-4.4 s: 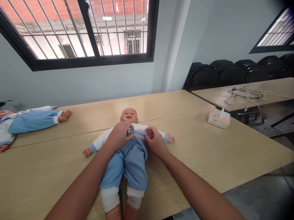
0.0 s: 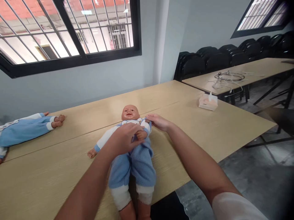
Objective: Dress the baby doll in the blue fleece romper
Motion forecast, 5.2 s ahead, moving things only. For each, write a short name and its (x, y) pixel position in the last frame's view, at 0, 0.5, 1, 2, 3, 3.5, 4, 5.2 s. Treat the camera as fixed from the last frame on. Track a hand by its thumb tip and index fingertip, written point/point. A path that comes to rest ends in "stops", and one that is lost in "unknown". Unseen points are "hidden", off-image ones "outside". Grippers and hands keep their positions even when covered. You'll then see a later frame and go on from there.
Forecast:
baby doll: (132, 142) (134, 143) (128, 141) (129, 138) (133, 135) (133, 138) stops
blue fleece romper: (132, 153) (133, 159) (126, 152) (127, 149) (132, 147) (132, 146) (131, 147) (130, 148)
left hand: (143, 139)/(144, 132) (150, 149)/(151, 141) (125, 118)/(124, 113) (126, 120)/(126, 114) (104, 164)/(106, 163) (114, 181)/(116, 179) (113, 196)/(115, 192) (146, 215)/(149, 209)
right hand: (145, 117)/(148, 121) (143, 116)/(143, 120) (142, 128)/(142, 127) (143, 132)/(143, 134) (153, 120)/(154, 118) (129, 214)/outside outside/(118, 211) (151, 180)/(149, 180)

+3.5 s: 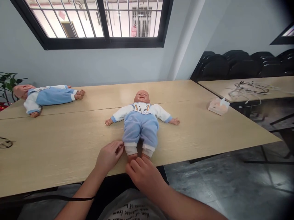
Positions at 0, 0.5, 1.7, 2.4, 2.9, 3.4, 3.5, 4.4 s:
baby doll: (142, 120) (141, 120) (140, 120) (141, 122) (141, 120) (142, 114) (143, 114) (144, 116)
blue fleece romper: (141, 125) (140, 125) (139, 126) (140, 129) (140, 126) (142, 119) (142, 119) (145, 124)
left hand: (123, 146)/(124, 145) (122, 154)/(123, 153) (144, 170)/(147, 167) (144, 177)/(143, 170) unknown
right hand: (132, 167)/(131, 171) (127, 168)/(126, 161) (153, 151)/(150, 151) (153, 158)/(150, 161) (147, 155)/(147, 156) (156, 129)/(155, 134) (159, 116)/(156, 120) (157, 113)/(156, 113)

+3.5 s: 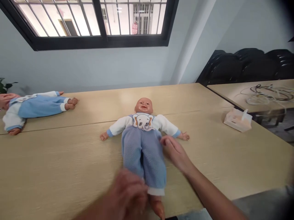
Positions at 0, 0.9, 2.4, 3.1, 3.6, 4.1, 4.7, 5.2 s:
baby doll: (144, 136) (145, 136) (144, 136) (162, 112) (184, 97) (189, 94) stops
blue fleece romper: (143, 147) (146, 147) (144, 149) (157, 115) (180, 99) (183, 95) (186, 94) (186, 94)
left hand: (140, 193)/(145, 184) (127, 134)/(127, 136) (127, 150)/(134, 150) (108, 126)/(111, 129) (112, 129)/(114, 132) (116, 127)/(118, 132) (89, 114)/(91, 113) (70, 107)/(66, 103)
right hand: (165, 142)/(160, 146) (161, 130)/(159, 130) (148, 160)/(140, 148) (152, 119)/(149, 113) (175, 98)/(173, 97) (180, 94)/(181, 91) (162, 107)/(160, 106) (159, 108)/(157, 108)

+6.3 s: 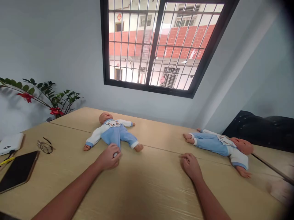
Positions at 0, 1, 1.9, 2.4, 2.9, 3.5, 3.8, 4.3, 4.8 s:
baby doll: (113, 131) (152, 161) (151, 163) (148, 163) (152, 165) (159, 158) (159, 157) (159, 159) (156, 164)
blue fleece romper: (116, 136) (156, 174) (153, 178) (153, 180) (156, 183) (162, 175) (162, 174) (159, 176) (159, 185)
left hand: (120, 153)/(119, 156) (136, 199)/(142, 193) (139, 149)/(137, 148) (139, 151)/(136, 150) (140, 155)/(136, 153) (144, 169)/(141, 164) (146, 166)/(143, 161) (148, 167)/(146, 166) (147, 172)/(143, 174)
right hand: (184, 158)/(181, 158) (184, 158)/(180, 159) (180, 158)/(176, 158) (144, 145)/(141, 144) (144, 146)/(144, 149) (152, 137)/(151, 140) (153, 137)/(152, 140) (152, 138)/(152, 139) (159, 139)/(156, 138)

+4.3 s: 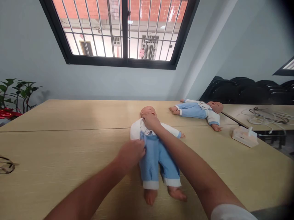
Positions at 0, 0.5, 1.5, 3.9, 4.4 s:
baby doll: (153, 137) (151, 144) (151, 149) (151, 135) (151, 140)
blue fleece romper: (155, 153) (157, 161) (153, 168) hidden hidden
left hand: (143, 149)/(141, 149) (144, 154)/(140, 157) (155, 136)/(157, 136) (159, 134)/(152, 124) (158, 138)/(154, 129)
right hand: (142, 119)/(143, 120) (149, 118)/(147, 118) (169, 137)/(167, 137) unknown

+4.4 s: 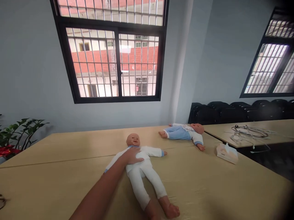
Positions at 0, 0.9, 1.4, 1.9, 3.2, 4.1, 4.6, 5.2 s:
blue fleece romper: hidden (152, 166) (141, 167) (142, 193) (144, 191) (144, 197) (145, 193) (145, 196)
left hand: (144, 160)/(142, 152) (123, 148)/(123, 145) (122, 199)/(130, 188) (126, 166)/(129, 159) (131, 177)/(130, 170) (127, 175)/(128, 179) (131, 186)/(133, 186) (136, 212)/(140, 186)

